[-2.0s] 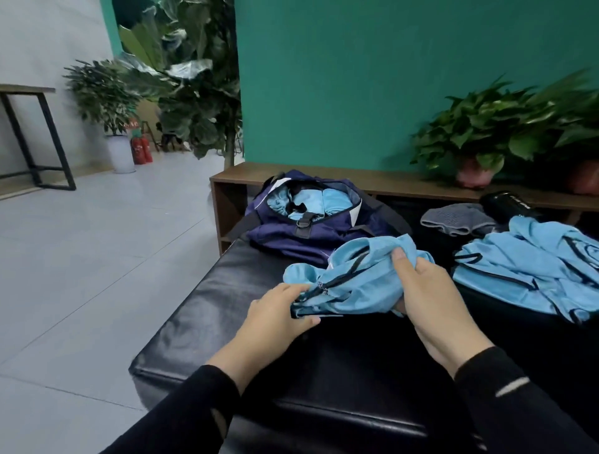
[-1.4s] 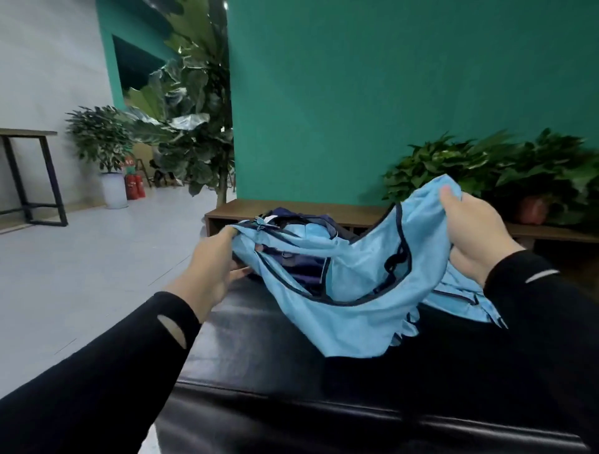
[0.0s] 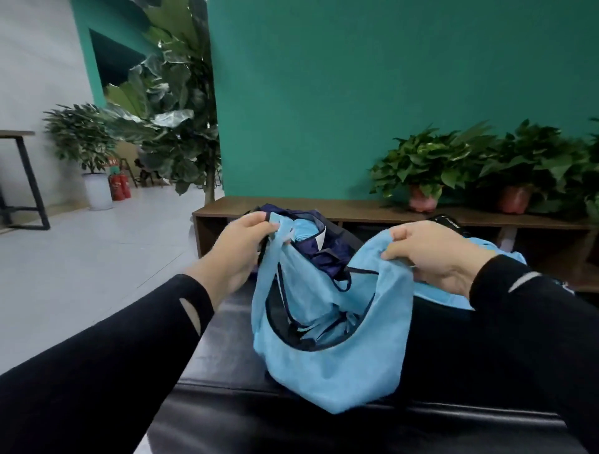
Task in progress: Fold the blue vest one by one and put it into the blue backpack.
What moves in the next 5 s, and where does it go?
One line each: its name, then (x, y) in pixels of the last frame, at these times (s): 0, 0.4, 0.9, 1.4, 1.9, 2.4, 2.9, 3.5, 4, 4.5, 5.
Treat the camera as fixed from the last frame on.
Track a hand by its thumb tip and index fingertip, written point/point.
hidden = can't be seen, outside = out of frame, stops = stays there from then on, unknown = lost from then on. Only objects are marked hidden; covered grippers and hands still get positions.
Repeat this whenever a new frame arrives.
light blue vest with black trim: (335, 337) (341, 269) (339, 290) (345, 309) (346, 315) (340, 310) (337, 270) (345, 279) (370, 234) (356, 309) (319, 271)
left hand: (277, 228)/(286, 229) (274, 161)/(282, 141) (330, 200)/(324, 176) (313, 192)/(317, 215) (343, 199)/(337, 213) (297, 203)/(314, 212) (299, 174)/(290, 149) (225, 141)/(229, 151) outside (259, 152)/(268, 156) (307, 250)/(308, 252)
right hand: (382, 261)/(383, 256) (379, 181)/(366, 169) (327, 177)/(327, 207) (352, 211)/(370, 201) (335, 185)/(340, 218) (324, 204)/(317, 235) (332, 169)/(337, 169) (455, 150)/(445, 157) outside (429, 156)/(429, 155) (348, 249)/(354, 260)

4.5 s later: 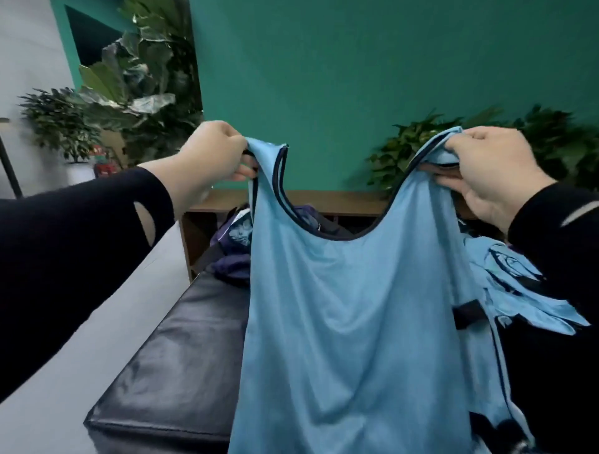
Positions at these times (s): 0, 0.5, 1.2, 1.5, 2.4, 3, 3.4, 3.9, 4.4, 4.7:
light blue vest with black trim: (356, 337) (312, 280) (299, 277) (302, 273) (306, 286) (318, 296) (314, 292) (316, 297) (314, 288) (316, 288)
left hand: (237, 144)/(248, 150) (299, 256)/(300, 257) (281, 317)/(288, 314) (295, 286)/(301, 267) (237, 315)/(239, 321) (262, 347)/(259, 317) (247, 313)/(244, 324) (280, 330)/(267, 313) (259, 299)/(253, 304) (281, 309)/(254, 319)
right hand: (445, 149)/(446, 149) (345, 255)/(352, 267) (330, 305)/(334, 311) (327, 292)/(324, 307) (365, 335)/(398, 353) (377, 316)/(378, 293) (375, 285)/(374, 283) (366, 289)/(388, 303) (394, 287)/(390, 282) (390, 266)/(379, 273)

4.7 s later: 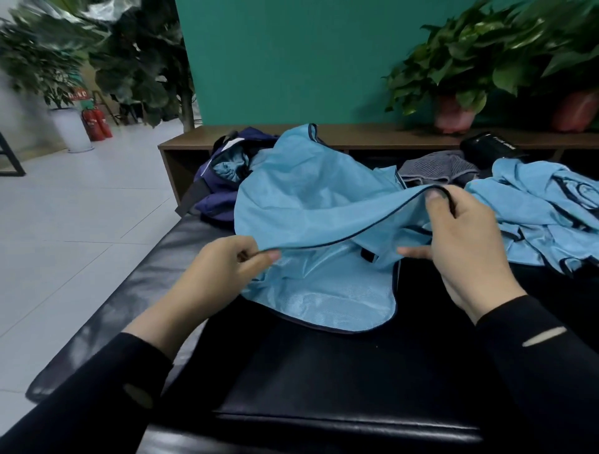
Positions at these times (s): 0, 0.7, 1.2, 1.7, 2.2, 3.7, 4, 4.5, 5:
light blue vest with black trim: (323, 225) (307, 231) (301, 233) (300, 239) (315, 251) (394, 73) (358, 321) (336, 266) outside
left hand: (277, 253)/(242, 266) (209, 288)/(202, 287) (194, 283)/(189, 285) (195, 303)/(201, 295) (217, 325)/(199, 309) unknown
right hand: (430, 191)/(413, 202) (403, 265)/(377, 265) (412, 271)/(400, 275) (373, 348)/(368, 326) (406, 312)/(412, 298) unknown

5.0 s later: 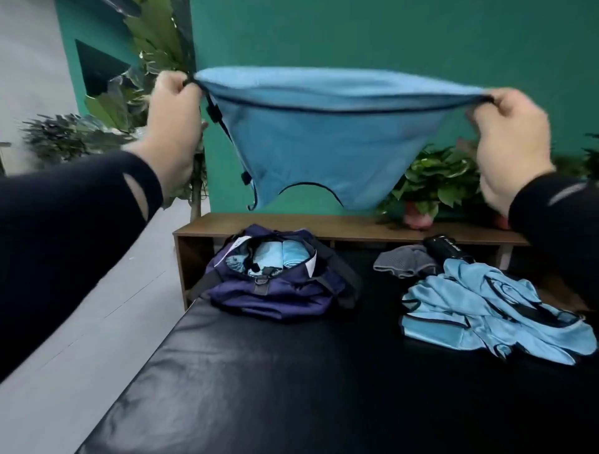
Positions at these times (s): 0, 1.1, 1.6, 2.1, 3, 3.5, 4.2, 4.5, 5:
light blue vest with black trim: (323, 136) (318, 333) (337, 421) (343, 360) (336, 346) (338, 328) (344, 379) (330, 377) (330, 375)
left hand: (196, 96)/(199, 87) (193, 389)/(208, 396) (216, 350)/(203, 374) (298, 280)/(300, 275) (224, 395)/(240, 380) (189, 266)/(199, 261) (239, 273)/(246, 271) (259, 295)/(260, 293) (250, 398)/(250, 386)
right hand: (477, 109)/(468, 101) (459, 409)/(444, 408) (460, 368)/(461, 385) (370, 286)/(369, 285) (434, 417)/(416, 403) (478, 277)/(472, 277) (441, 275)/(438, 275) (374, 309)/(377, 296) (410, 406)/(407, 398)

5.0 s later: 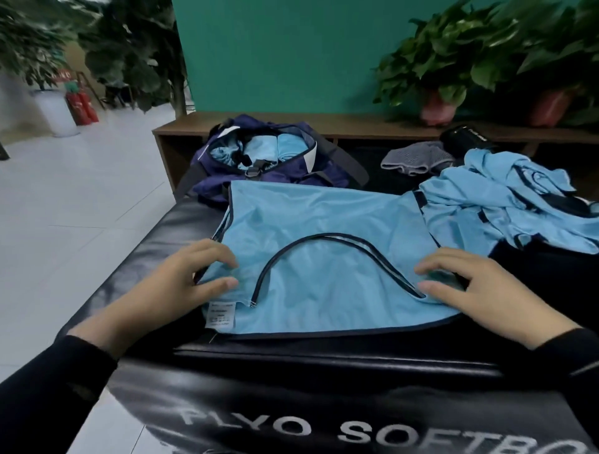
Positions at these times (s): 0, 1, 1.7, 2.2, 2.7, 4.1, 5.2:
light blue vest with black trim: (328, 259) (330, 264) (324, 257) (324, 263) (320, 260) (371, 277) (372, 256)
left hand: (238, 281)/(239, 271) (208, 270)/(209, 271) (310, 231)/(310, 226) (273, 248)/(281, 226) (258, 235)/(263, 226) (323, 319)/(325, 312) (332, 306)/(342, 257)
right hand: (416, 287)/(413, 281) (462, 268)/(443, 252) (345, 225)/(340, 217) (352, 257)/(366, 231) (336, 264)/(352, 275) (420, 372)/(378, 342) (383, 324)/(380, 268)

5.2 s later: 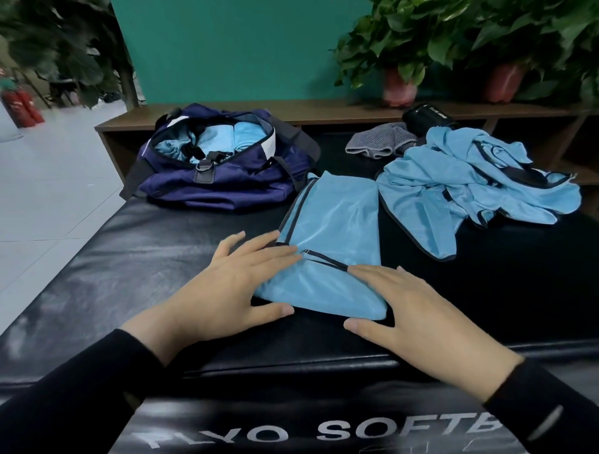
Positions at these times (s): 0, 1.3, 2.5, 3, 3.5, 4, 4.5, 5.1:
light blue vest with black trim: (332, 248) (321, 251) (312, 262) (298, 257) (293, 264) (299, 264) (274, 281) (217, 243)
left hand: (293, 307)/(302, 251) (266, 252)/(275, 231) (268, 277)/(265, 288) (250, 241)/(263, 253) (275, 257)/(287, 232) (237, 246)/(237, 226) (200, 249)/(205, 244) (185, 217)/(195, 209)
right hand: (346, 322)/(343, 260) (374, 262)/(359, 242) (351, 322)/(344, 263) (343, 242)/(343, 243) (306, 259)/(293, 237) (293, 250)/(295, 225) (273, 270)/(286, 265) (228, 211)/(216, 216)

